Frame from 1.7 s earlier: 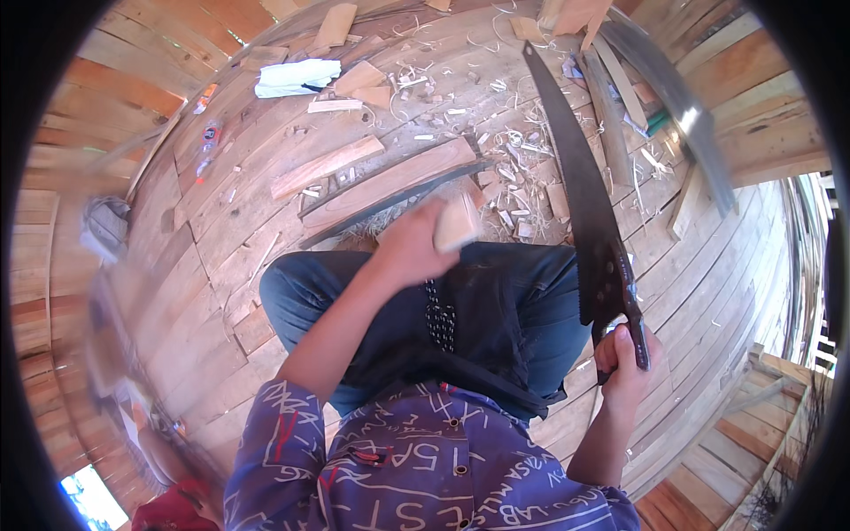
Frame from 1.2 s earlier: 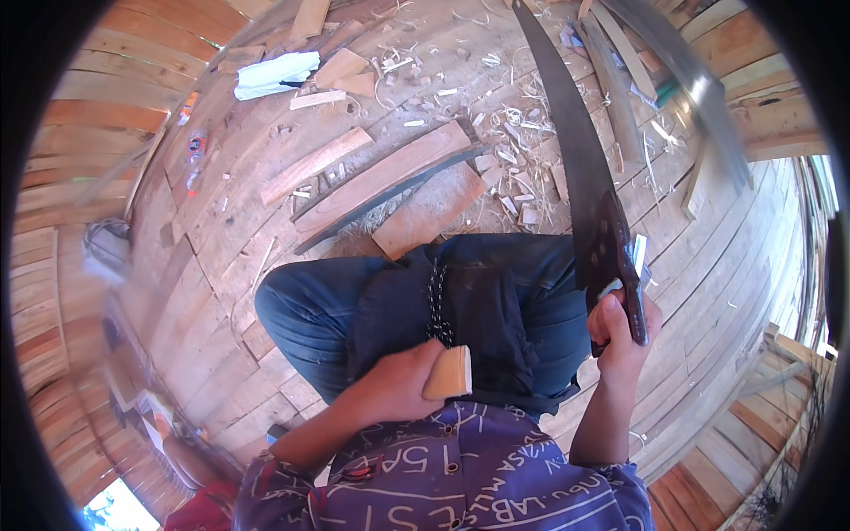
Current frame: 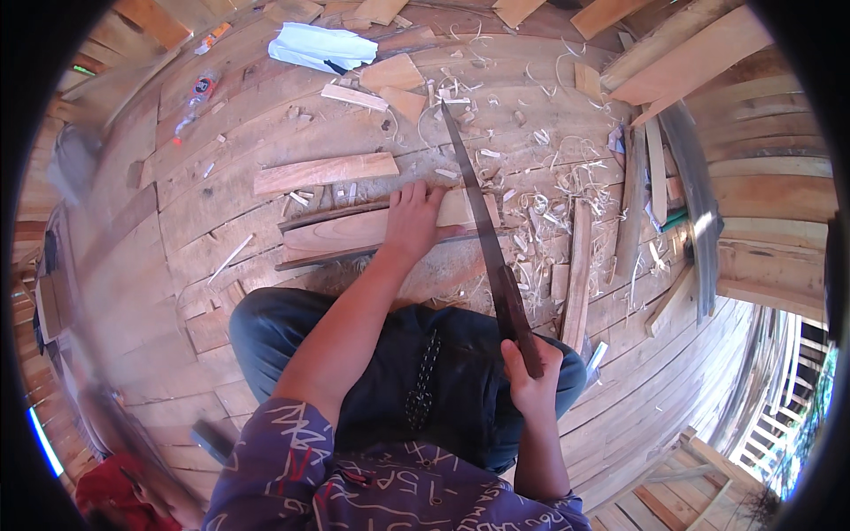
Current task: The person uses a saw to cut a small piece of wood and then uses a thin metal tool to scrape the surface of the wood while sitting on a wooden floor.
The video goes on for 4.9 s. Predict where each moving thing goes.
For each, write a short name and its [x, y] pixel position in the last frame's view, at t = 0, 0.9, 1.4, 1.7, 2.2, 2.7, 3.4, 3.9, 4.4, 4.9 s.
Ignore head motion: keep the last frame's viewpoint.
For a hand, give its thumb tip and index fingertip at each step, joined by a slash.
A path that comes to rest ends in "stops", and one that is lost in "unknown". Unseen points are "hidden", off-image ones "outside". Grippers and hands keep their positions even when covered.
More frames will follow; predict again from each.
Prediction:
hand saw with dark blade and brown handle: [494, 255] [495, 273] [501, 283] [495, 280] [499, 298] [501, 303] [515, 312] [527, 321] [524, 323] [530, 326]
right hand: [503, 341]/[509, 360] [513, 383]/[522, 402] [519, 395]/[530, 416] [508, 386]/[521, 409] [517, 414]/[527, 434] [519, 429]/[532, 449] [544, 456]/[560, 477] [562, 473]/[571, 483] [552, 483]/[566, 493] [564, 480]/[576, 493]

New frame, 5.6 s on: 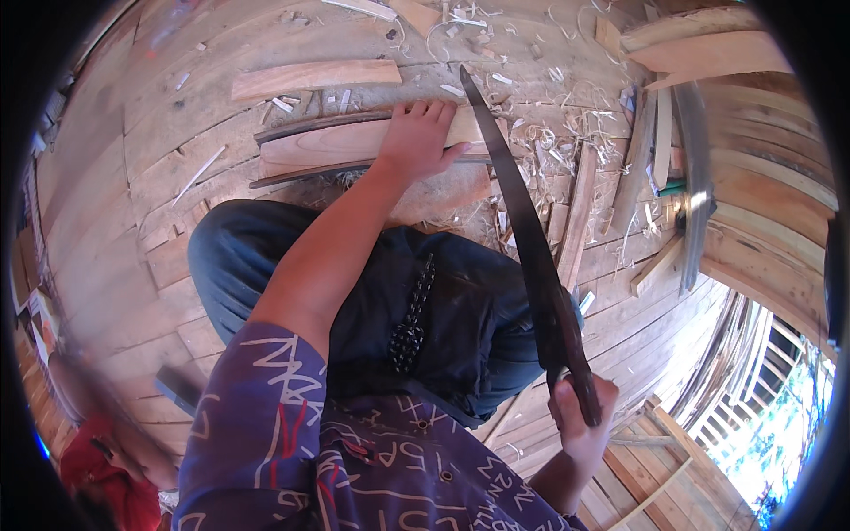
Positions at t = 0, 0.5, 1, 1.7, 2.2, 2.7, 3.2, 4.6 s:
hand saw with dark blade and brown handle: [526, 228] [529, 232] [529, 242] [536, 252] [528, 237] [538, 260] [530, 249] [539, 245]
right hand: [554, 383]/[563, 405] [554, 390]/[562, 408] [554, 407]/[559, 422] [565, 424]/[569, 435] [550, 398]/[558, 407] [571, 435]/[574, 442] [554, 415]/[560, 429] [569, 402]/[574, 418]

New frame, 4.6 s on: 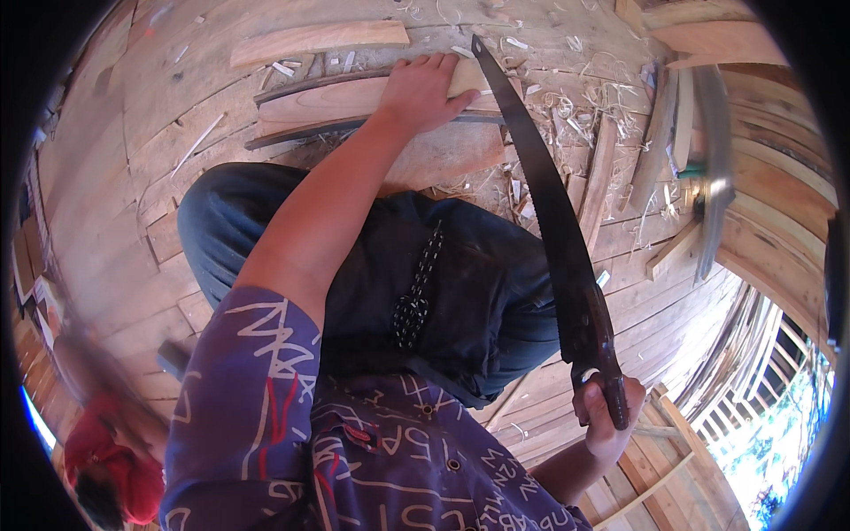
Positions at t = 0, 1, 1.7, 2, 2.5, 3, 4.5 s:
hand saw with dark blade and brown handle: [555, 215] [556, 211] [558, 217] [543, 194] [532, 189] [534, 187] [614, 390]
small pale wood block: [465, 77] [463, 78] [468, 82] [463, 80] [463, 82] [463, 84] [582, 301]
right hand: [581, 388]/[585, 406] [586, 380]/[590, 393] [591, 390]/[590, 404] [567, 355]/[575, 367] [547, 336]/[560, 351] [551, 342]/[560, 355] [560, 487]/[548, 490]

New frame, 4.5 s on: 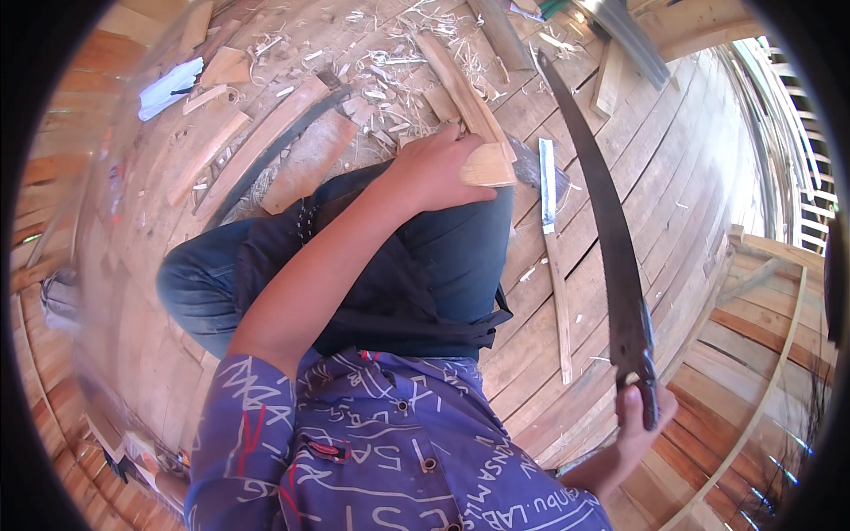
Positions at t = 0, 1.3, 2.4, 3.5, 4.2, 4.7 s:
hand saw with dark blade and brown handle: [611, 226] [535, 208] [550, 251] [540, 221] [557, 260] [557, 262]
left hand: [487, 195]/[475, 141] [492, 207]/[463, 152] [488, 191]/[458, 143] [485, 183]/[451, 147] [489, 186]/[458, 148] [480, 181]/[450, 145]
right hand: [627, 388]/[625, 402] [547, 314]/[551, 334] [561, 369]/[567, 380] [559, 302]/[571, 323] [568, 372]/[577, 387] [568, 390]/[580, 402]

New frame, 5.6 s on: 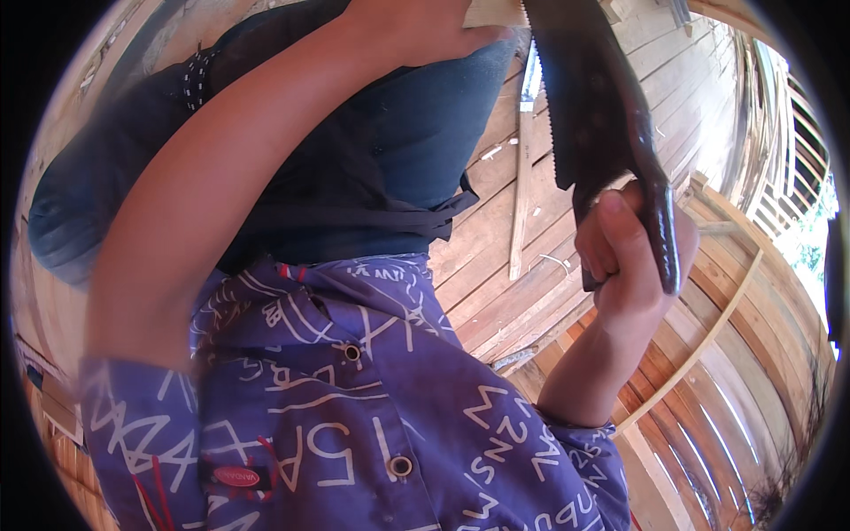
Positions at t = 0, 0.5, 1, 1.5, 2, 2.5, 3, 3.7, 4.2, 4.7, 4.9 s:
hand saw with dark blade and brown handle: [587, 86] [595, 193] [611, 163] [620, 155] [634, 191] [648, 199] [627, 154] [633, 166] [641, 172] [626, 140] [626, 132]
left hand: [491, 30]/outside [494, 20]/outside [491, 18]/outside [490, 20]/outside [490, 12]/outside [498, 12]/outside [490, 17]/outside [486, 7]/outside [496, 15]/outside stops
right hand: [614, 197]/[611, 228] [577, 392]/[576, 390] [618, 300]/[606, 311] [640, 317]/[629, 330] [643, 416]/[627, 422] [646, 429]/[633, 435] [666, 331]/[652, 349] [651, 381]/[640, 386] [658, 406]/[647, 412] [675, 297]/[660, 297] [679, 306]/[654, 300]

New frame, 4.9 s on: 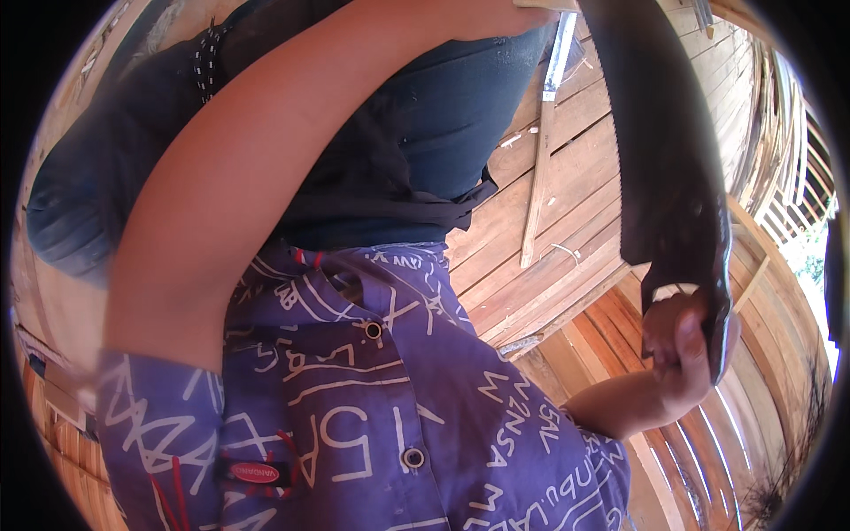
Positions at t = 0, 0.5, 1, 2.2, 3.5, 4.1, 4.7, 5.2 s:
hand saw with dark blade and brown handle: [664, 146] [668, 150] [687, 189] [692, 176] [674, 149] [695, 164] [703, 171] [719, 184]
small pale wood block: [545, 4] [545, 6] [552, 1] outside outside outside outside outside
right hand: [700, 329]/[675, 316] [710, 335]/[685, 352] [686, 431]/[669, 434] [688, 420]/[667, 432] [701, 384]/[693, 385] [713, 413]/[697, 420] [721, 421]/[703, 424] [737, 445]/[717, 462]

